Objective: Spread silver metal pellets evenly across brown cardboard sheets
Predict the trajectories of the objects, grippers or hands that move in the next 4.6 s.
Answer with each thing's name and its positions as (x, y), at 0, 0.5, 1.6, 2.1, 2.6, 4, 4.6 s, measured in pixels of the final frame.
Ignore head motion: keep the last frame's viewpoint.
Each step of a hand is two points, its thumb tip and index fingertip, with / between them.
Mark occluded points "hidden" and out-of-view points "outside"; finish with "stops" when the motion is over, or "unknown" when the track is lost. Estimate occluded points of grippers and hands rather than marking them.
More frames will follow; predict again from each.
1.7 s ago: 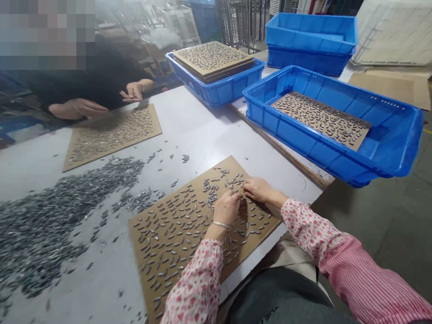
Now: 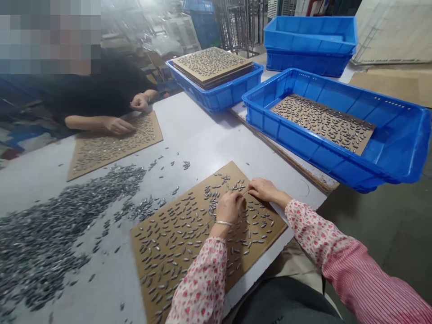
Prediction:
left hand: (242, 198)/(243, 198) (241, 189)/(241, 191) (239, 186)/(240, 188) (240, 191)/(242, 192) (237, 200)/(237, 201) (232, 201)/(234, 204) (237, 201)/(238, 204)
right hand: (250, 191)/(250, 192) (246, 187)/(245, 185) (245, 184)/(246, 186) (247, 167)/(247, 165) (247, 183)/(246, 184) (235, 186)/(234, 186) (251, 185)/(251, 188)

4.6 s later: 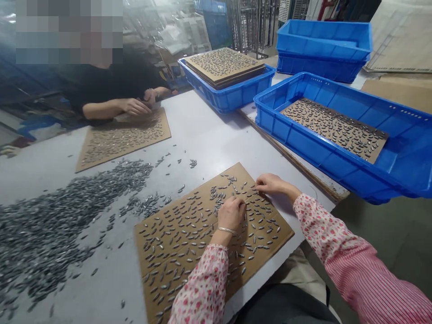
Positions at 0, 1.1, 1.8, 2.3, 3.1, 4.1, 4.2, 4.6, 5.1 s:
small bunch of silver metal pellets: (227, 190) (227, 185) (228, 187) (226, 189) (220, 200) (220, 206) stops
left hand: (243, 204)/(244, 206) (236, 194)/(237, 196) (238, 199)/(241, 200) (236, 202)/(238, 200) (226, 221)/(226, 219) (227, 232)/(229, 231) (223, 234)/(224, 233) (239, 253)/(237, 255) (228, 245)/(228, 243)
right hand: (258, 188)/(258, 190) (246, 182)/(245, 183) (242, 187)/(241, 188) (244, 192)/(244, 193) (238, 204)/(239, 204) (237, 223)/(236, 224) (238, 225)/(237, 227) (245, 235)/(246, 234) (236, 227)/(238, 225)

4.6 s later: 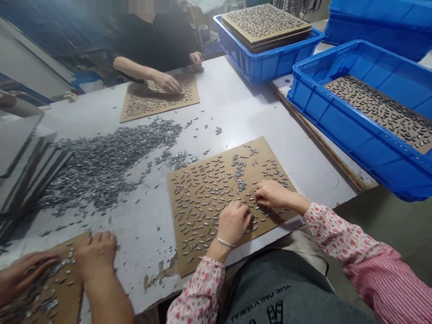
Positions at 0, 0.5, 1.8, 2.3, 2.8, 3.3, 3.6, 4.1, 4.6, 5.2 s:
left hand: (250, 214)/(248, 215) (242, 205)/(242, 205) (240, 191)/(241, 192) (244, 195)/(244, 195) (248, 195)/(249, 196) (247, 190)/(247, 189) (249, 189)/(251, 191) (237, 188)/(239, 187) (242, 190)/(242, 192) (239, 187)/(239, 190)
right hand: (258, 201)/(258, 201) (251, 193)/(252, 192) (252, 187)/(253, 188) (252, 182)/(253, 184) (257, 188)/(257, 188) (259, 181)/(260, 182) (259, 179)/(260, 180) (255, 184)/(256, 185) (246, 183)/(247, 183) (247, 181)/(249, 183)

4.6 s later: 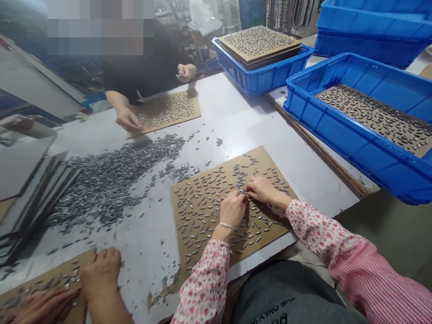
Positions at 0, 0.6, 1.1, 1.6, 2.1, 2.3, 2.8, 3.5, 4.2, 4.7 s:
left hand: (245, 199)/(245, 201) (241, 197)/(242, 199) (241, 199)/(242, 199) (237, 198)/(241, 198) (237, 200)/(237, 203) (235, 200)/(236, 200) (229, 203)/(231, 203) (233, 202)/(234, 202) (238, 208)/(239, 210) (233, 213)/(235, 214)
right hand: (248, 192)/(249, 192) (250, 190)/(251, 192) (250, 191)/(251, 192) (249, 190)/(249, 191) (243, 194)/(244, 195) (243, 195)/(244, 195) (240, 202)/(242, 202) (248, 197)/(249, 198) (242, 202)/(245, 202) (243, 200)/(246, 201)

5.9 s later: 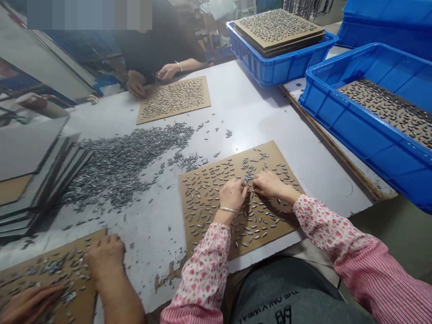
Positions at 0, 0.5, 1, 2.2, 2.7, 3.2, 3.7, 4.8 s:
left hand: (246, 187)/(245, 189) (244, 189)/(244, 191) (245, 182)/(244, 183) (242, 178)/(243, 180) (249, 173)/(249, 174) (245, 175)/(247, 176) (253, 180)/(253, 181) (252, 182)/(253, 181)
right hand: (256, 188)/(257, 189) (250, 183)/(252, 185) (248, 180)/(247, 179) (250, 172)/(250, 173) (256, 174)/(257, 174) (257, 172)/(257, 173) (257, 175)/(258, 176) (261, 173)/(261, 174)

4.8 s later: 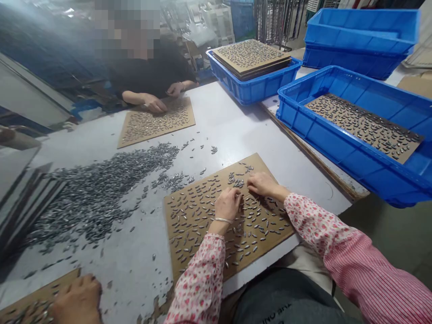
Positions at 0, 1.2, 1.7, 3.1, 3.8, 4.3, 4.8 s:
small bunch of silver metal pellets: (237, 182) (234, 181) (235, 181) (238, 180) (242, 177) (245, 174) (246, 174)
left hand: (240, 196)/(241, 195) (232, 191)/(232, 189) (236, 194)/(237, 195) (241, 187)/(241, 187) (245, 186)/(246, 186) stops
right hand: (248, 186)/(249, 186) (241, 188)/(243, 189) (242, 188)/(243, 189) (246, 183)/(246, 184) (253, 185)/(254, 186) (251, 186)/(252, 184) (256, 178)/(256, 179)

